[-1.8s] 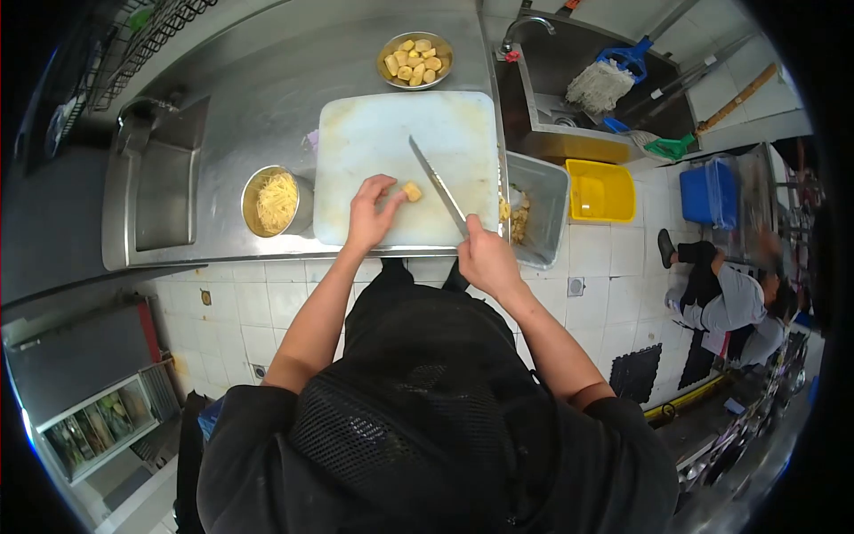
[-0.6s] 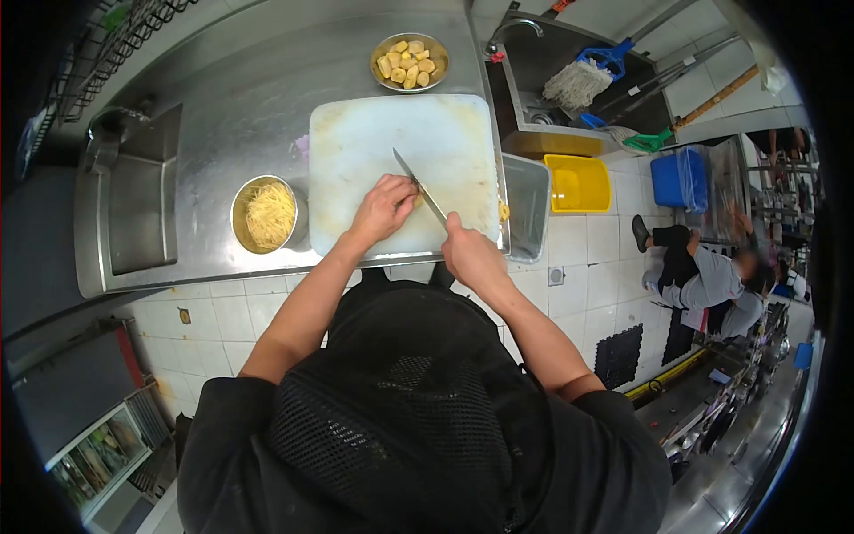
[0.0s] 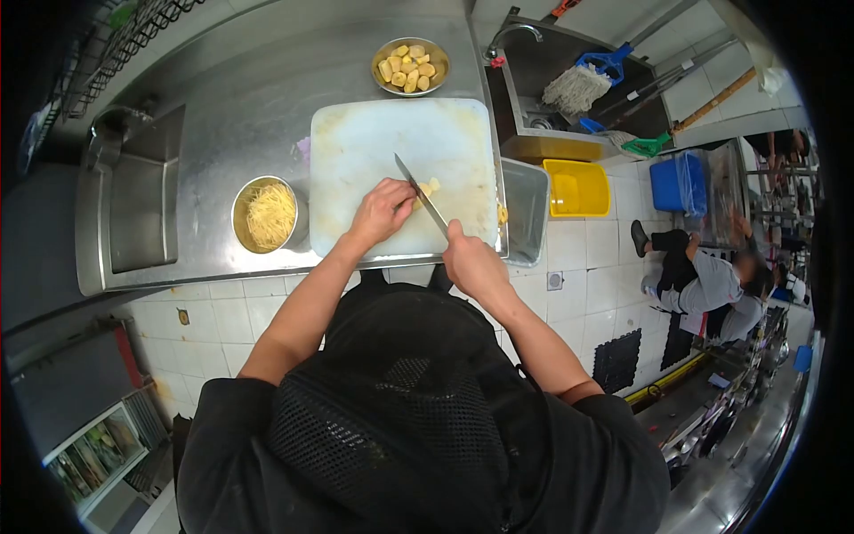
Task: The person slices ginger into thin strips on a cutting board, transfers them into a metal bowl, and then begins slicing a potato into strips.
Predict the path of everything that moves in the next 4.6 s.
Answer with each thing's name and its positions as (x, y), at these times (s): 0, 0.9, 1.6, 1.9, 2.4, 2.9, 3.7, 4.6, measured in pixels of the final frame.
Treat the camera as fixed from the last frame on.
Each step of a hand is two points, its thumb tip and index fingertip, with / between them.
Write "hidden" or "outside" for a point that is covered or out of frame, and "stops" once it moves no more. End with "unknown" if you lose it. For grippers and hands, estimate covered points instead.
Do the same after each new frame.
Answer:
right hand: (451, 246)/(456, 235) (449, 240)/(453, 229) (441, 242)/(446, 232) (445, 245)/(449, 232) (450, 246)/(455, 232) (452, 246)/(458, 233) (439, 234)/(444, 222) (459, 256)/(465, 246)

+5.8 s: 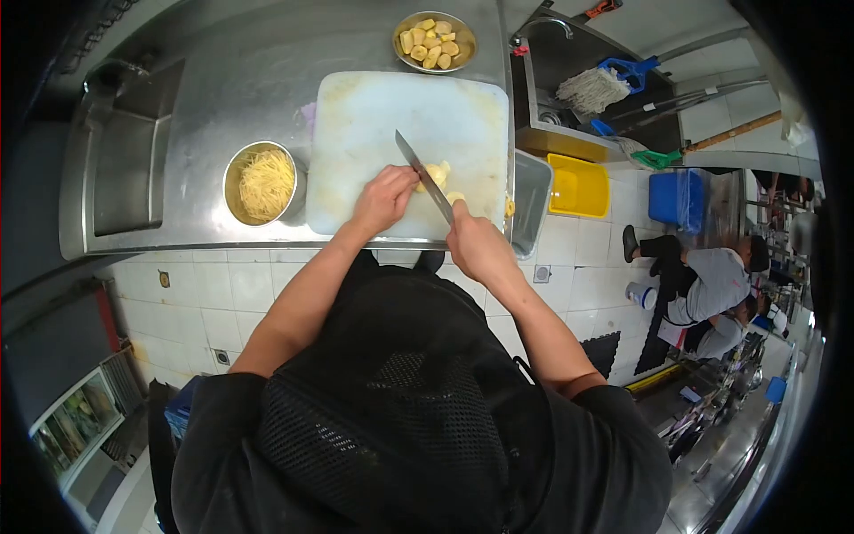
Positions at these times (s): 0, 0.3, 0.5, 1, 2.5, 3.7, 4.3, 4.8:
steel cleaver with dark handle: (427, 180) (419, 168) (421, 176) (415, 165) (437, 193) (415, 166) (415, 165) (427, 186)
right hand: (453, 227)/(459, 217) (445, 213)/(449, 202) (442, 218)/(447, 208) (436, 209)/(441, 197) (460, 239)/(468, 230) (436, 210)/(442, 199) (439, 208)/(445, 199) (452, 229)/(460, 220)

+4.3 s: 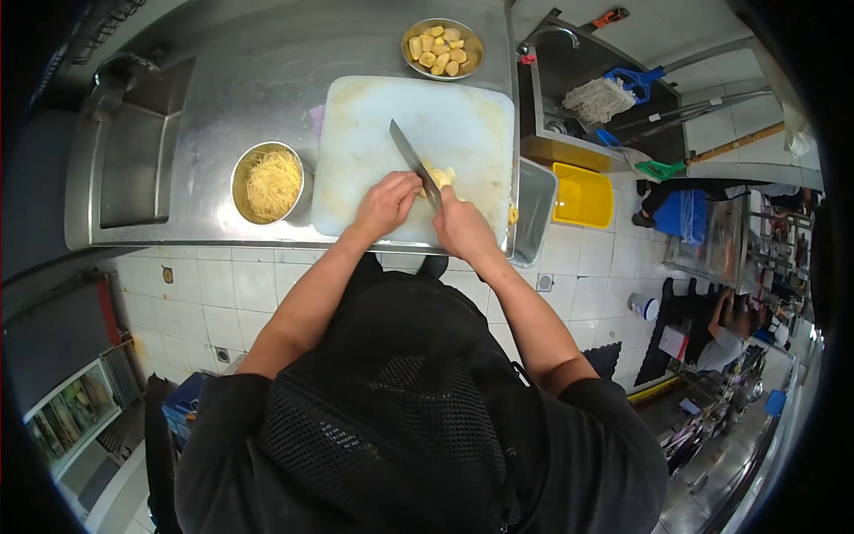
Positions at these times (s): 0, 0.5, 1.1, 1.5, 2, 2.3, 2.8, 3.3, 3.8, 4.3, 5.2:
steel cleaver with dark handle: (420, 170) (431, 191) (414, 168) (427, 180) (424, 183) (430, 186) (414, 170) (413, 165) (419, 167) (416, 167) (429, 191)
right hand: (443, 213)/(449, 204) (455, 234)/(463, 225) (434, 207)/(439, 195) (452, 223)/(458, 211) (447, 229)/(454, 219) (455, 230)/(461, 220) (435, 213)/(441, 202) (435, 202)/(439, 191) (436, 205)/(442, 195) (435, 204)/(441, 195) (453, 232)/(458, 223)

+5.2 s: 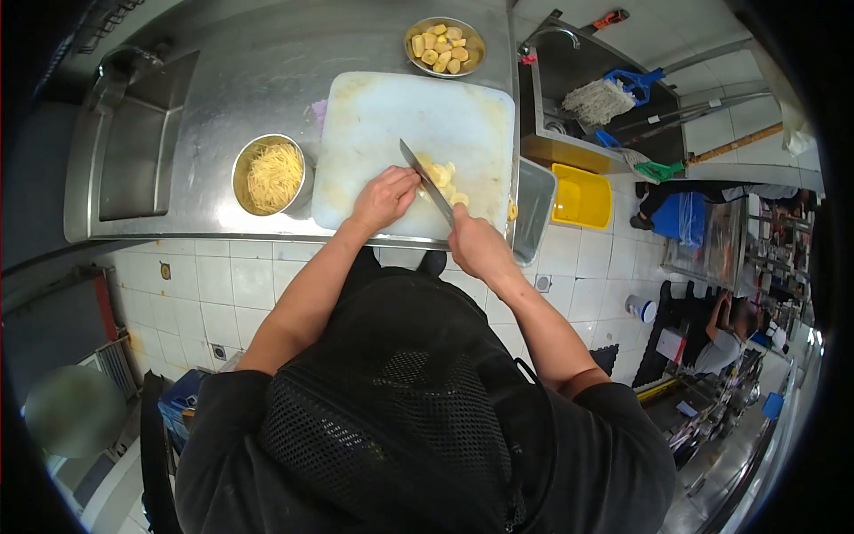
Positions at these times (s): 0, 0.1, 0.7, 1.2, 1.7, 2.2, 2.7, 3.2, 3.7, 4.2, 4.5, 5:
steel cleaver with dark handle: (430, 186) (422, 174) (474, 174) (498, 216) (498, 222) (500, 167) (478, 147) stops
small ginger end scrap: hidden hidden (417, 188) (539, 180) hidden hidden hidden hidden hidden hidden hidden hidden
left hand: (412, 184)/(417, 175) (412, 185)/(417, 175) (415, 185)/(413, 178) (527, 167)/(528, 162) (490, 195)/(492, 176) (421, 164)/(422, 157) (425, 174)/(430, 159) (418, 168)/(417, 163) (417, 190)/(418, 183) (438, 189)/(440, 158) (431, 194)/(428, 159) (425, 188)/(426, 165)
right hand: (453, 227)/(458, 217) (442, 213)/(447, 204) (483, 214)/(491, 208) (498, 241)/(504, 230) (493, 248)/(513, 232) (497, 209)/(512, 195) (457, 207)/(462, 193) (442, 187)/(452, 185) (451, 190)/(461, 187) (452, 197)/(461, 190) (445, 178)/(456, 172) (448, 170)/(449, 169)

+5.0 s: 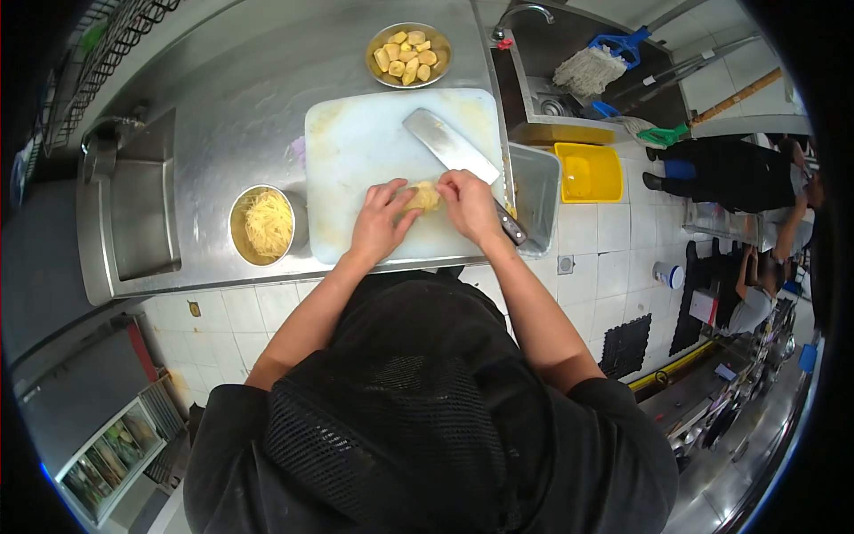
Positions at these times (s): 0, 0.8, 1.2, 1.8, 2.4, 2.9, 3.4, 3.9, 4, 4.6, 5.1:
steel cleaver with dark handle: (460, 154) (460, 154) (461, 156) (447, 178) (442, 191) (428, 167) (429, 176) (428, 164) (433, 170) stops
left hand: (416, 208)/(412, 186) (401, 202)/(403, 192) (404, 210)/(412, 202) (426, 208)/(435, 194) (419, 203)/(430, 195) (419, 202)/(429, 195) (421, 203)/(429, 195) (422, 204)/(428, 197) (424, 204)/(428, 198) (430, 208)/(435, 202) (415, 191)/(420, 189)
right hand: (435, 186)/(437, 184) (440, 184)/(442, 183) (474, 204)/(483, 187) (473, 228)/(481, 218) (469, 237)/(473, 231) (458, 213)/(458, 206) (461, 219)/(459, 211) (454, 204)/(457, 199) (458, 208)/(461, 202) (460, 211)/(466, 206) (462, 216)/(464, 208)

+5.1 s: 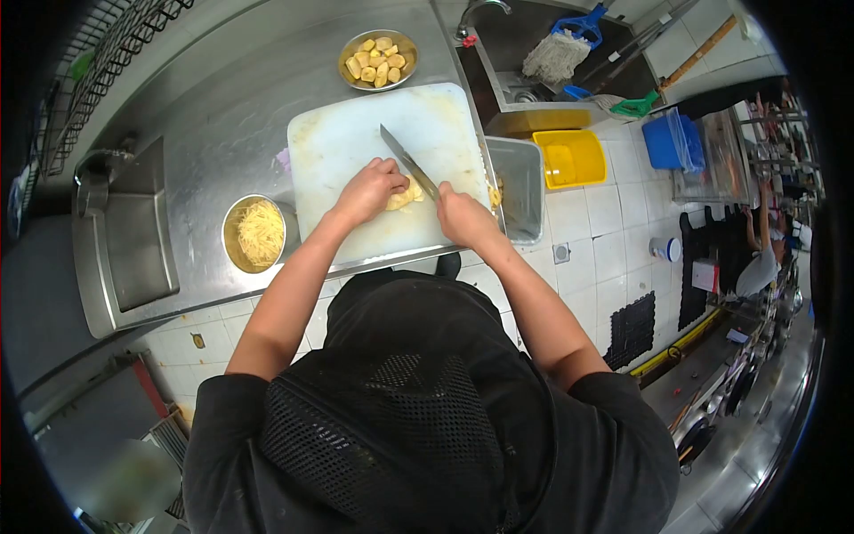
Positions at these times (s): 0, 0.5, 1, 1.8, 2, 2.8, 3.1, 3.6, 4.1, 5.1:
steel cleaver with dark handle: (415, 168) (412, 173) (405, 163) (407, 171) (408, 168) (401, 162) (399, 158) (404, 176) stops
right hand: (446, 204)/(447, 197) (446, 214)/(444, 207) (436, 205)/(436, 196) (440, 212)/(436, 202) (438, 209)/(434, 198) (435, 203)/(431, 191) (431, 199)/(428, 188) (439, 220)/(437, 210) (432, 200)/(430, 191) (436, 206)/(431, 193)

